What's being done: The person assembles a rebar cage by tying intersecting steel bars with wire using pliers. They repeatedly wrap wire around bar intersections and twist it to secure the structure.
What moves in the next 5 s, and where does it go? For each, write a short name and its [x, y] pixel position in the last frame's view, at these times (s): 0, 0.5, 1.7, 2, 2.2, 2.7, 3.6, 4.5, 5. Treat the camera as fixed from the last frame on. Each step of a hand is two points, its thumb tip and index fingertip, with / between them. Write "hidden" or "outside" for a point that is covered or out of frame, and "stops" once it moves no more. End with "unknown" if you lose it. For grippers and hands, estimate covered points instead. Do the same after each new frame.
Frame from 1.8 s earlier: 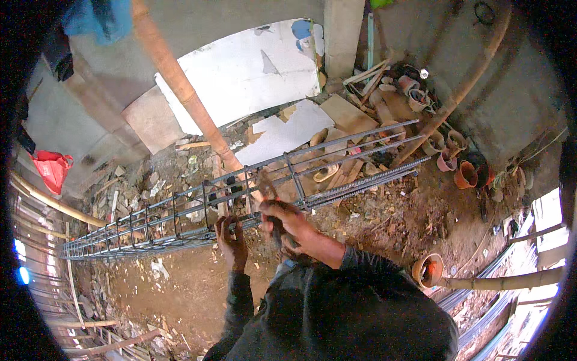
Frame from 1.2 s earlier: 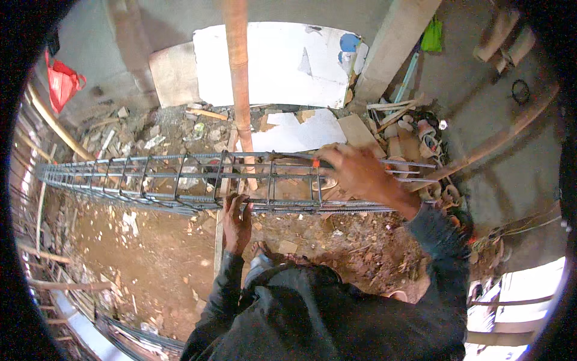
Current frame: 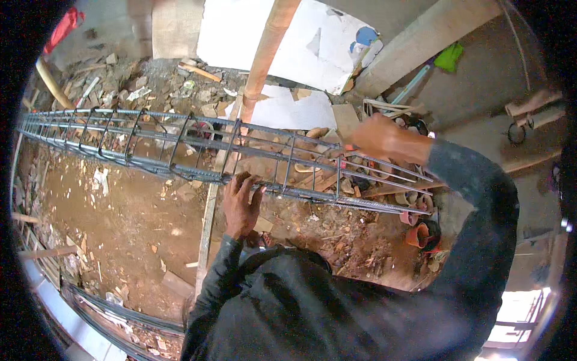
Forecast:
pliers with black and orange handles: [345, 148] [339, 135] [323, 111] [305, 99] [305, 118] [306, 118] [314, 122] [326, 128] [292, 344]
left hand: [262, 189]/[256, 178] [260, 185]/[254, 175] [259, 193]/[249, 177] [260, 220]/[249, 217] [264, 235]/[258, 239] [268, 236]/[267, 241] [269, 234]/[266, 237] [278, 294]/[278, 291] outside/[304, 360]
right hand: [342, 150]/[351, 143] [354, 144]/[361, 138] [347, 97]/[337, 90] [323, 84]/[316, 83] [311, 96]/[305, 95] [321, 114]/[312, 110] [326, 112]/[320, 106] [318, 161]/[313, 157] [300, 344]/[305, 337]

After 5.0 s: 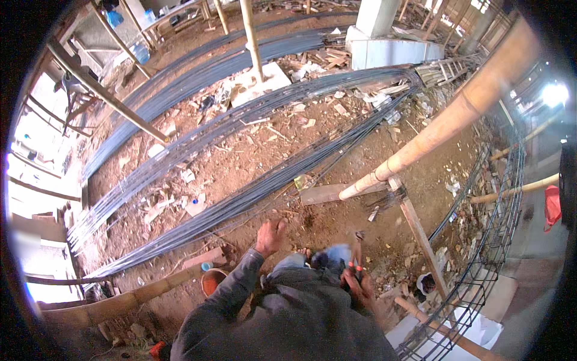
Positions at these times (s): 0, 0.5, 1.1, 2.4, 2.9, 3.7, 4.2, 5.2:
pliers with black and orange handles: [355, 263] [336, 186] [362, 123] [449, 147] [457, 198] [449, 234] [449, 295] [449, 321]
left hand: [284, 224]/[282, 224] [290, 197]/[288, 200] [322, 103]/[317, 110] [438, 118]/[430, 114] [458, 161]/[451, 157] [478, 220]/[475, 220] [482, 255]/[478, 258] [468, 261]/[465, 265]
right hand: [349, 269]/[346, 276] [328, 197]/[326, 200] [356, 123]/[361, 129] [449, 138]/[447, 142] [459, 188]/[457, 193] [453, 231]/[446, 233] [452, 290]/[446, 294] [450, 319]/[448, 328]

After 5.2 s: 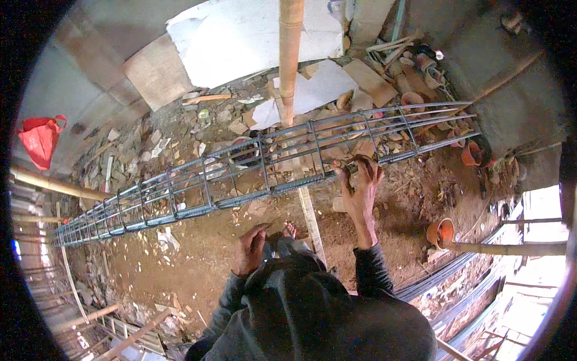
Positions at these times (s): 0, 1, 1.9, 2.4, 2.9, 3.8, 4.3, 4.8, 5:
thin tie wire: [269, 226] [272, 201] [300, 158] [297, 160] [301, 161] [322, 157] [325, 158] [329, 157] [330, 156]
left hand: [263, 233]/[267, 226] [269, 174]/[276, 172] [299, 173]/[296, 172] [298, 169]/[296, 167] [305, 176]/[300, 173] [324, 166]/[320, 171] [325, 168]/[325, 177] [327, 165]/[325, 171] [330, 166]/[324, 173]
right hand: [343, 171]/[353, 157] [271, 222]/[267, 218] [313, 137]/[306, 130] [307, 147]/[299, 148] [310, 147]/[308, 144] [329, 142]/[325, 136] [335, 152]/[330, 150] [336, 150]/[328, 148] [337, 146]/[330, 147]

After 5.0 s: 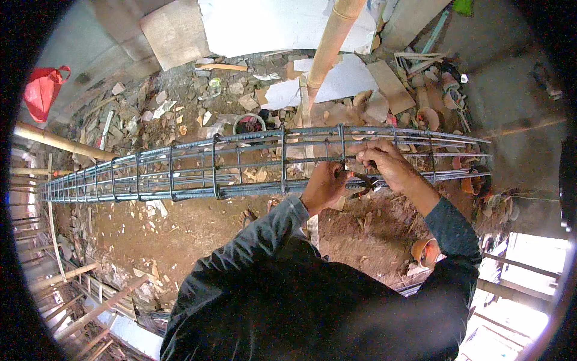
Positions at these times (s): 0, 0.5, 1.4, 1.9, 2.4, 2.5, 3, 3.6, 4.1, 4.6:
thin tie wire: [350, 164] [347, 165] [350, 159] [350, 156] [348, 151] [348, 149] [348, 154] [346, 152] [349, 139] [345, 148]
left hand: [348, 174]/[339, 179] [343, 168]/[340, 174] [346, 161]/[343, 171] [349, 158]/[340, 179] [348, 160]/[341, 176] [347, 161]/[341, 176] [351, 164]/[344, 173] [338, 155]/[342, 158] [350, 134]/[343, 135] [322, 117]/[318, 103]
right hand: [361, 157]/[352, 155] [367, 171]/[360, 168] [360, 154]/[355, 137] [358, 158]/[354, 123] [355, 152]/[351, 137] [355, 152]/[351, 144] [351, 149]/[352, 142] [355, 157]/[351, 151] [359, 159]/[355, 154] [360, 156]/[357, 151]

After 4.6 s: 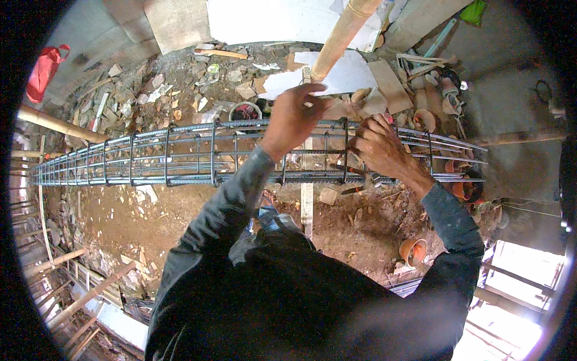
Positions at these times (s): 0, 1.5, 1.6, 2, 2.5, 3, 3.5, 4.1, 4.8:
pliers with black and orange handles: [359, 179] [358, 182] [358, 182] [385, 188] [487, 252] [396, 153] [388, 149] [386, 157] [393, 147]
left hand: [327, 110]/[324, 95] [194, 161]/[193, 121] [195, 160]/[194, 121] [200, 141]/[194, 122] [204, 140]/[201, 123] [201, 140]/[203, 122] [204, 141]/[206, 122] stops
right hand: [361, 152]/[358, 147] [348, 192]/[357, 188] [348, 191]/[356, 188] [376, 196]/[386, 197] [479, 219]/[484, 216] [421, 171]/[406, 149] [407, 158]/[401, 144] [398, 183]/[400, 167] [422, 154]/[406, 138]

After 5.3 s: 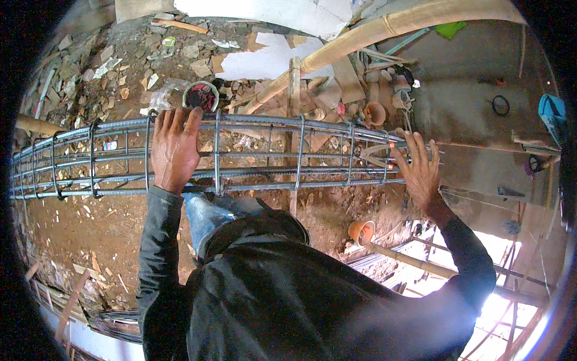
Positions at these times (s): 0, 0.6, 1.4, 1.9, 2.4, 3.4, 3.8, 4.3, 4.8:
pliers with black and orange handles: [389, 155] [388, 158] [391, 158] [393, 159] [394, 163] [393, 166] [393, 163] [392, 172] [395, 165]
right hand: [405, 164]/[395, 146] [403, 168]/[394, 148] [393, 165]/[401, 160] [411, 174]/[400, 145] [410, 166]/[403, 151] [405, 186]/[395, 166] [401, 175]/[400, 149] [400, 189]/[393, 180] [408, 171]/[407, 146]

